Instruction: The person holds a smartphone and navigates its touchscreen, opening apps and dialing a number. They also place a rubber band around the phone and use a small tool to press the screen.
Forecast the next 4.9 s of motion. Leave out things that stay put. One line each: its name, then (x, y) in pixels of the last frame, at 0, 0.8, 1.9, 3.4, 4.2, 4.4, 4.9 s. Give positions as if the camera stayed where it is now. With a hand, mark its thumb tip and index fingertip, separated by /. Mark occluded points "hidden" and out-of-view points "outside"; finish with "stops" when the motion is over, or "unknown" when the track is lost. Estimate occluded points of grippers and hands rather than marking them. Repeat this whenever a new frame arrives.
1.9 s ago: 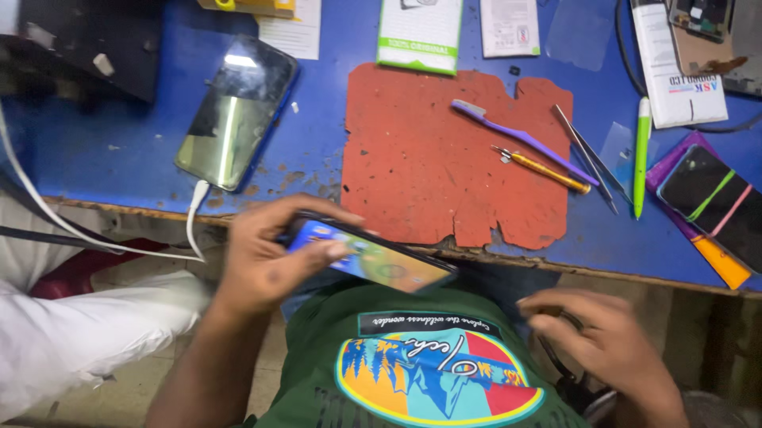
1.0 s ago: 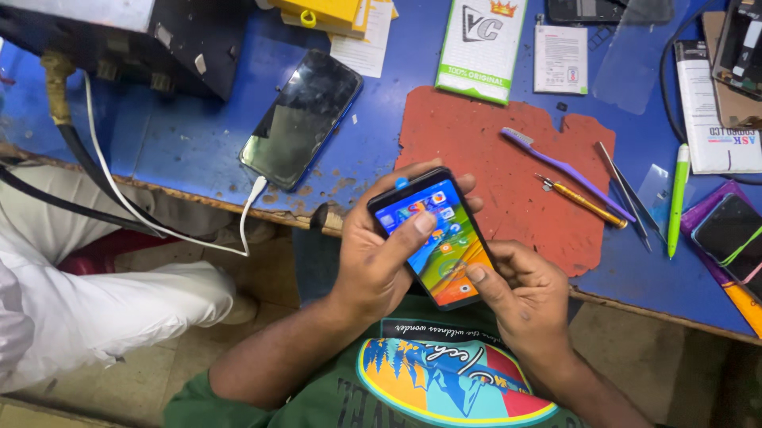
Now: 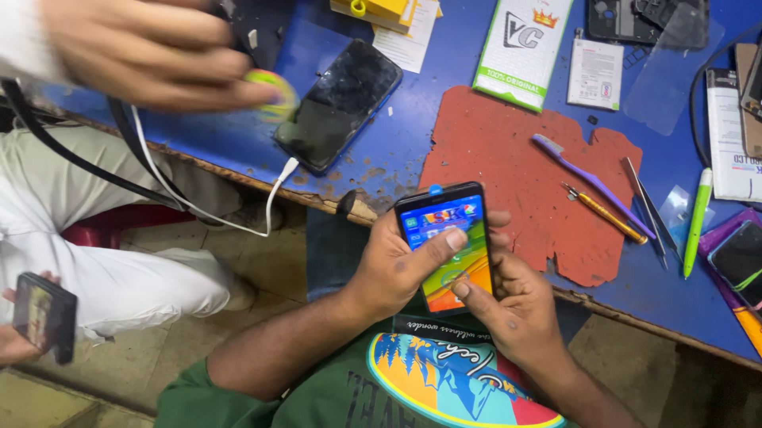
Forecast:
black smartphone with colorful screen: (448, 247) (330, 255) (411, 220) (475, 248) (500, 255) (469, 225) (441, 268)
pink rubber band: hidden hidden (507, 165) (535, 249) (498, 248) (477, 196) (371, 301)
left hand: (461, 234)/(485, 205) (342, 245)/(356, 207) (435, 208)/(443, 165) (478, 269)/(497, 243) (477, 266)/(499, 234) (486, 222)/(496, 196) (372, 248)/(437, 217)
right hand: (463, 287)/(461, 259) (318, 79)/(317, 73) (535, 168)/(516, 170) (567, 251)/(603, 266) (509, 271)/(532, 233) (552, 234)/(578, 213) (485, 255)/(479, 226)

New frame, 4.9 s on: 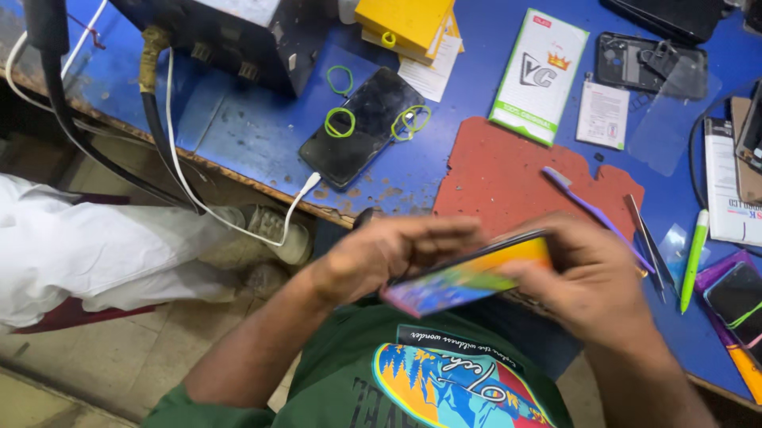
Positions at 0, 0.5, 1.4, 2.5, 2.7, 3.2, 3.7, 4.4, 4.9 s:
black smartphone with colorful screen: (467, 276) (371, 251) (402, 242) (475, 298) (479, 294) (447, 280) (482, 286) (460, 278) (426, 274)
pink rubber band: (400, 303) (366, 303) hidden hidden hidden hidden hidden hidden hidden
yellow-green rubber band: (411, 121) (416, 128) (477, 194) (508, 288) (476, 286) (561, 280) (468, 296) hidden hidden
left hand: (413, 249)/(466, 229) (382, 243)/(403, 224) (418, 236)/(429, 201) (477, 310)/(493, 293) (482, 303)/(480, 292) (473, 277)/(490, 274) (462, 298)/(479, 270) (488, 281)/(507, 273) (441, 287)/(457, 270)
right hand: (504, 268)/(500, 241) (418, 117)/(412, 101) (470, 202)/(476, 209) (506, 329)/(515, 253) (485, 323)/(490, 260) (687, 281)/(651, 326) (479, 310)/(497, 265) (618, 250)/(597, 259) (393, 153)/(411, 133)

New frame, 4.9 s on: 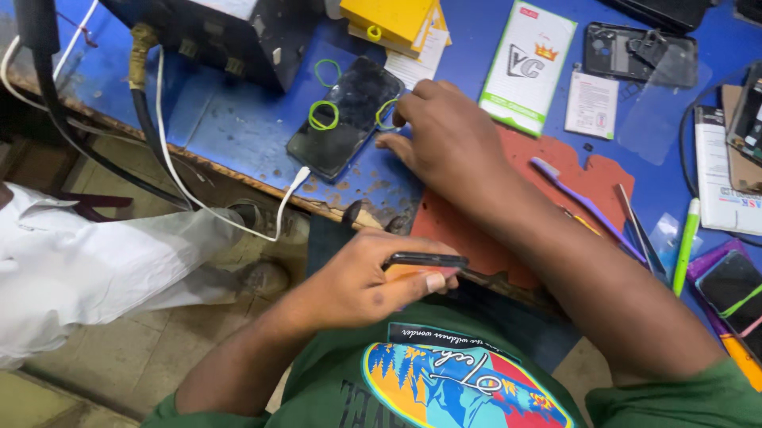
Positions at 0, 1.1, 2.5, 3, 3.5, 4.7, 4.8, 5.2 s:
black smartphone with colorful screen: (423, 266) (476, 276) (482, 286) (510, 295) (510, 271) (453, 288) (457, 281) (498, 161)
pink rubber band: hidden hidden hidden hidden hidden (410, 337) (411, 326) (452, 111)
yellow-green rubber band: (387, 114) (476, 269) (545, 280) (515, 287) (516, 271) (503, 243) (506, 226) (560, 215)
left hand: (438, 280)/(454, 262) (484, 290)/(515, 260) (512, 279)/(529, 270) (508, 309)/(532, 284) (518, 291)/(522, 241) (486, 200)/(526, 242) (489, 189)/(527, 212) (397, 56)/(516, 69)
right hand: (387, 144)/(405, 123) (511, 291)/(525, 252) (641, 306)/(629, 330) (567, 292)/(555, 263) (564, 263)/(592, 250) (519, 247)/(505, 213) (518, 238)/(500, 209) (554, 222)/(559, 175)

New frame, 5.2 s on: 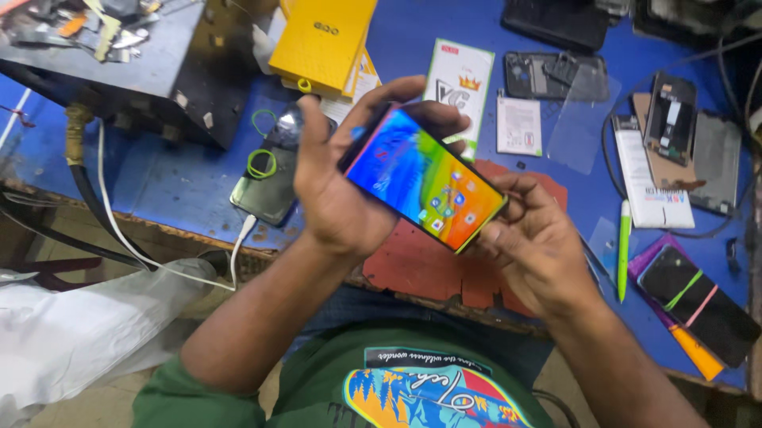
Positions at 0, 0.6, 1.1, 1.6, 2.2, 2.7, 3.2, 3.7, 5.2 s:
black smartphone with colorful screen: (424, 178) (515, 159) (500, 145) (500, 153) (515, 148) (518, 150) (511, 145) (477, 145) (460, 129)
pink rubber band: (371, 137) (522, 105) (502, 118) (497, 117) (518, 96) (522, 97) (517, 95) (483, 96) (463, 82)
yellow-green rubber band: (482, 225) (497, 224) (500, 187) (498, 193) (515, 206) (514, 207) (503, 200) (466, 202) (454, 186)
left hand: (298, 97)/(418, 93) (468, 70)/(489, 48) (494, 100)/(502, 67) (492, 101)/(497, 76) (466, 100)/(494, 56) (466, 112)/(496, 62) (473, 82)/(487, 73) (435, 81)/(506, 101) (414, 65)/(488, 87)
right hand: (493, 228)/(494, 180) (536, 188)/(515, 134) (515, 181)/(489, 148) (510, 184)/(480, 155) (573, 156)/(484, 167) (573, 157)/(485, 165) (561, 153)/(487, 156) (508, 175)/(476, 148) (523, 158)/(529, 141)

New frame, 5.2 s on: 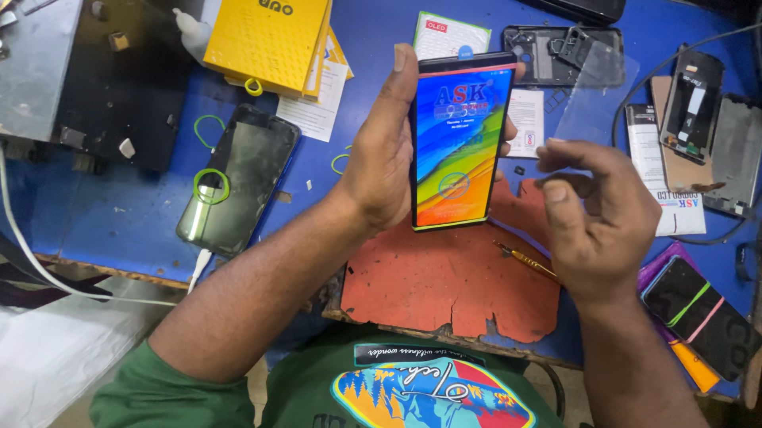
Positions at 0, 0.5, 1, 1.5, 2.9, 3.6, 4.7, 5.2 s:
black smartphone with colorful screen: (461, 143) (463, 167) (455, 144) (464, 147) (460, 143) (457, 139) (460, 140) (461, 146)
pink rubber band: (467, 71) (484, 102) (460, 73) (473, 79) (465, 73) (462, 69) (463, 72) (467, 80)
yellow-green rubber band: (451, 225) (434, 243) (433, 228) (427, 231) (424, 230) (443, 224) (442, 227) (438, 231)
left hand: (392, 48)/(505, 77) (421, 70)/(515, 103) (388, 52)/(492, 81) (402, 59)/(501, 92) (390, 53)/(494, 79) (385, 51)/(490, 77) (387, 55)/(490, 80) (395, 65)/(494, 90)
right hand: (547, 181)/(556, 148) (491, 210)/(506, 152) (478, 230)/(456, 208) (452, 240)/(428, 212) (461, 243)/(432, 213) (475, 249)/(445, 222) (466, 251)/(435, 222) (457, 252)/(427, 225)

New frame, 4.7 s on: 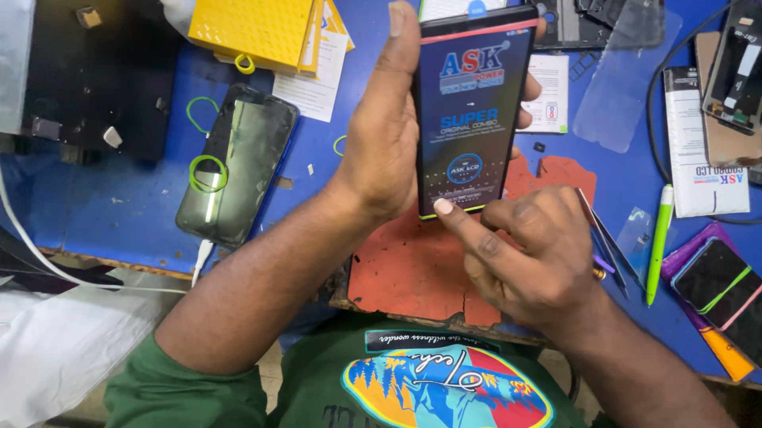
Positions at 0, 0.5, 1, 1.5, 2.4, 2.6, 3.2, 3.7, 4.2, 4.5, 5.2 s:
black smartphone with colorful screen: (474, 114) (475, 121) (473, 121) (453, 114) (448, 111) (457, 116) (465, 109) (457, 98) (463, 104) (465, 106) (458, 110)
pink rubber band: (479, 31) (483, 41) (478, 41) (452, 20) hidden hidden (470, 17) (458, 10) (466, 12) (469, 15) (462, 18)
left hand: (387, 13)/(512, 40) (397, 25)/(517, 52) (388, 20)/(515, 45) (363, 3)/(487, 39) (370, 2)/(479, 49) (384, 6)/(487, 58) outside/(503, 35) outside/(499, 29) outside/(512, 14) outside/(514, 21) outside/(509, 20)
right hand: (479, 238)/(445, 208) (469, 239)/(436, 211) (504, 237)/(475, 212) (530, 229)/(503, 196) outside outside (519, 262)/(575, 257) (484, 222)/(514, 223) (480, 212)/(503, 217) (460, 232)/(481, 238) (494, 195)/(528, 194)

